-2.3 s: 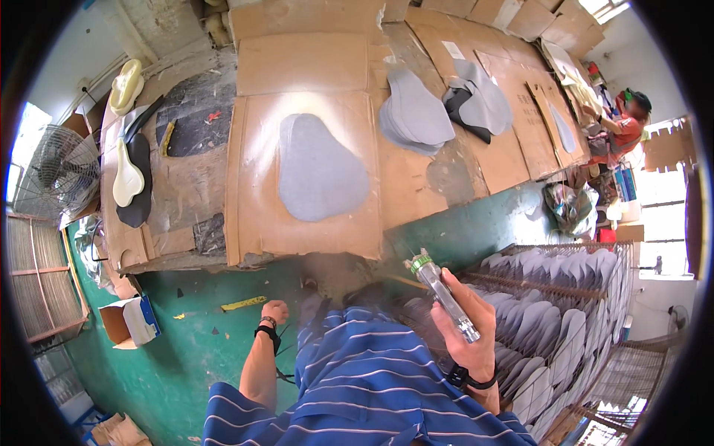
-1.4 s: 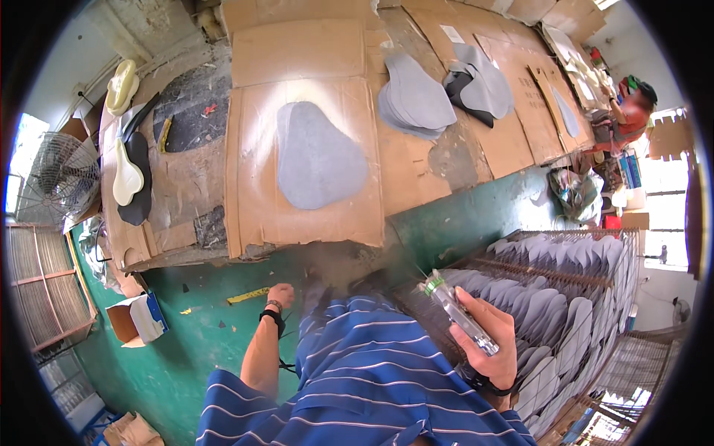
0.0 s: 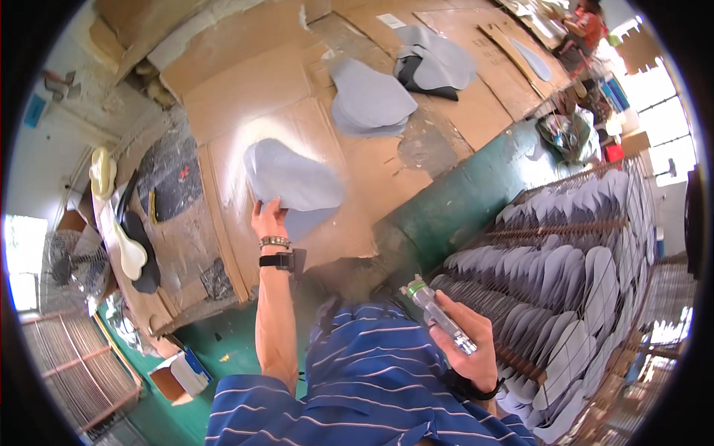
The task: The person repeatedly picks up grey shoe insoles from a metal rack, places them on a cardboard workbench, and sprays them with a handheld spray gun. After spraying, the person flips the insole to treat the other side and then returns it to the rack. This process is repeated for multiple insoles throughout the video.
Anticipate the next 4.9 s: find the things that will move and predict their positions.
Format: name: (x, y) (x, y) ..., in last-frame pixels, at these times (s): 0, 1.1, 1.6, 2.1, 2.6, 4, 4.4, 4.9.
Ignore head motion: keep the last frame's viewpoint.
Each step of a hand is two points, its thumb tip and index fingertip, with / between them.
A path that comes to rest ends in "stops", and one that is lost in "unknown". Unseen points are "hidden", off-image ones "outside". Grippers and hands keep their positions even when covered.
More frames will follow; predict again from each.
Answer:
metal spray gun: (438, 316) (498, 296) (498, 295) (491, 310) (427, 309) (396, 280) (421, 266) (428, 293)
grey saddle-shaped fabric piece: (290, 178) (647, 284) (606, 378) hidden hidden hidden hidden hidden
left hand: (275, 199)/(263, 194) (686, 274)/(686, 278) (624, 345)/(616, 335) (515, 201)/(512, 195) (298, 294)/(294, 293) (300, 308)/(302, 307) (302, 308)/(302, 307) (306, 305)/(307, 305)
right hand: (432, 333)/(439, 294) (492, 306)/(503, 285) (495, 298)/(503, 283) (481, 323)/(495, 296) (428, 326)/(428, 289) (403, 296)/(387, 258) (422, 281)/(414, 242) (439, 309)/(421, 268)

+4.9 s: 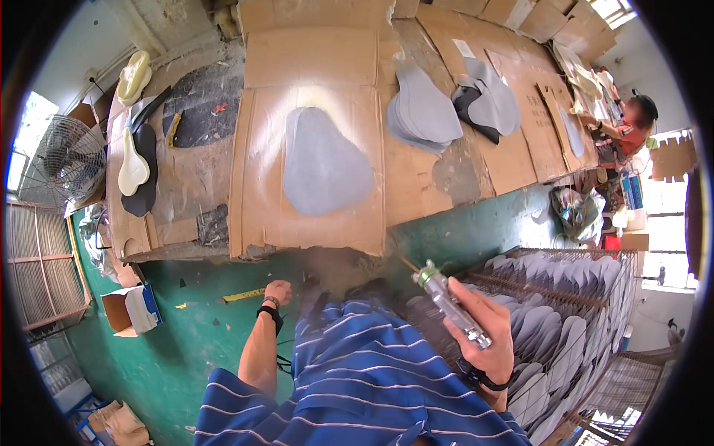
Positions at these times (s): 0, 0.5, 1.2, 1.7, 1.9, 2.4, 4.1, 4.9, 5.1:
metal spray gun: (451, 304) (447, 316) (445, 329) (456, 339) (462, 341) (452, 316) (393, 232) (483, 295) (508, 305)
grey saddle-shaped fabric piece: (325, 165) (325, 165) (328, 161) (340, 129) (326, 130) (328, 80) (333, 166) (633, 349) (625, 388)
left hand: (288, 283)/(288, 284) (286, 265)/(284, 264) (299, 189)/(291, 177) (300, 112)/(304, 110) (282, 101)/(284, 99) (252, 29)/(261, 24) (299, 143)/(307, 110) (656, 325)/(651, 330) (649, 374)/(646, 379)
right hand: (452, 321)/(455, 279) (447, 332)/(447, 297) (436, 344)/(454, 308) (443, 358)/(470, 323) (449, 357)/(475, 325) (442, 332)/(460, 298) (386, 248)/(390, 224) (476, 300)/(493, 285) (504, 308)/(508, 302)

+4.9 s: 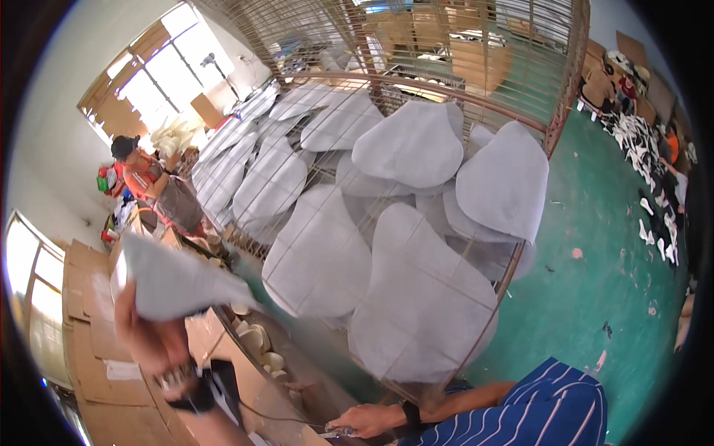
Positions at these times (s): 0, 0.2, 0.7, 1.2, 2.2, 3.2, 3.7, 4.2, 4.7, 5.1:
metal spray gun: (340, 430) (328, 413) hidden hidden (374, 441) outside outside outside outside outside
grey saddle-shaped fabric piece: (178, 281) (244, 112) (347, 118) (332, 123) hidden hidden hidden hidden hidden hidden
left hand: (125, 284)/(138, 260) (182, 100)/(196, 85) (308, 135)/(305, 119) (274, 145)/(258, 142) outside outside outside outside outside outside
right hand: (349, 436)/(327, 426) (333, 419)/(326, 414) (332, 427)/(325, 418) (342, 431)/(335, 424) (387, 444)/(371, 442) outside outside outside outside outside

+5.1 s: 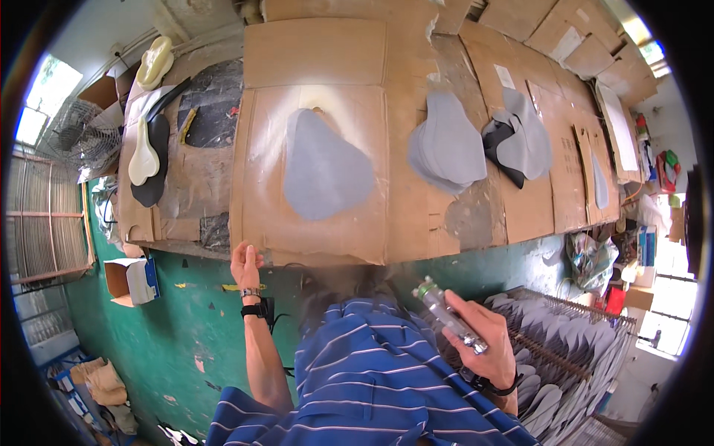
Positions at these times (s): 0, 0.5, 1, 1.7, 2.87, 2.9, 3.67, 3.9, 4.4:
metal spray gun: (450, 316) (402, 311) (414, 321) (396, 343) (413, 346) (414, 348) (474, 346) (481, 322) (417, 168)
left hand: (249, 247)/(246, 242) (255, 246)/(254, 240) (256, 251)/(255, 245) (263, 248)/(261, 241) (271, 247)/(269, 241) (271, 246)/(269, 240) (299, 208)/(287, 193) (296, 207)/(285, 194) (300, 210)/(289, 199)
right hand: (453, 333)/(451, 292) (412, 319)/(413, 278) (444, 314)/(453, 277) (421, 338)/(422, 295) (451, 336)/(461, 298) (452, 337)/(461, 300) (467, 346)/(479, 309) (458, 324)/(470, 284) (420, 197)/(440, 166)

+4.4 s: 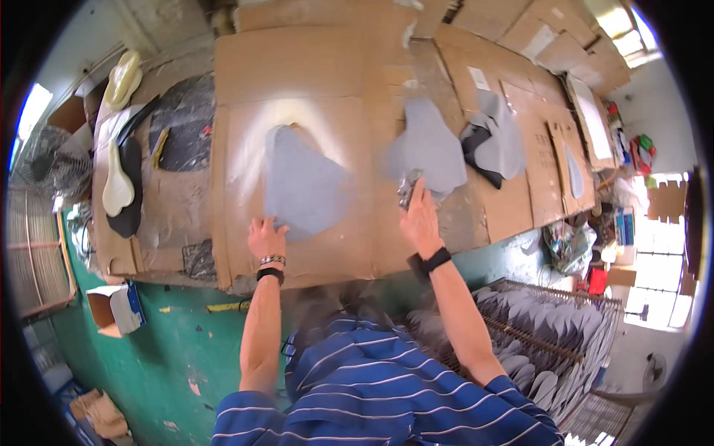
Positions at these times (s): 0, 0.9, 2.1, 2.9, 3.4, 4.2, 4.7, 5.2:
metal spray gun: (408, 190) (389, 195) stops
grey saddle-shaped fabric piece: (305, 184) (305, 184) (309, 183) (291, 155) (303, 163) (307, 109) (401, 94) (506, 197)
left hand: (283, 230)/(272, 219) (299, 254)/(294, 246) (328, 255)/(329, 246) (331, 249)/(324, 253) (311, 210)/(297, 192) (331, 209)/(307, 173) (322, 205)/(302, 173) (300, 187)/(290, 169)
right hand: (405, 210)/(424, 179) (351, 188)/(356, 184) (283, 231)/(287, 222) (308, 173)/(316, 171) (324, 157)/(328, 153) (306, 82)/(312, 81) outside/(453, 5) (582, 183)/(578, 182)

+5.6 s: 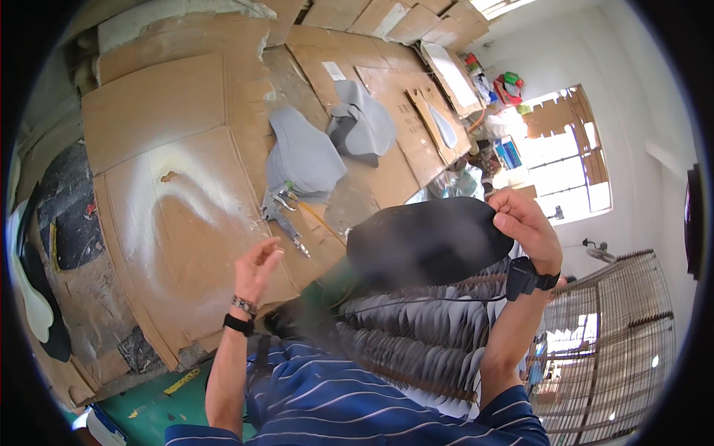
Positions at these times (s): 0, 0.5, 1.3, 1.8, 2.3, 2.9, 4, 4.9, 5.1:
grey saddle-shaped fabric piece: (430, 242) (418, 251) (402, 279) (460, 275) (522, 252) (554, 276) (525, 312) (527, 316) (529, 318)
left hand: (275, 253)/(275, 243) (416, 317)/(407, 272) (404, 273)/(410, 256) (473, 253)/(477, 238) (552, 223)/(549, 228) (583, 261)/(580, 264) (529, 290)/(533, 281) (528, 299)/(536, 294) (530, 300)/(538, 301)
right hand: (496, 217)/(491, 216) (459, 244)/(455, 240) (446, 252)/(428, 261) (501, 330)/(502, 332) (485, 369)/(491, 375) (485, 365)/(488, 375) (475, 370)/(485, 379) stops

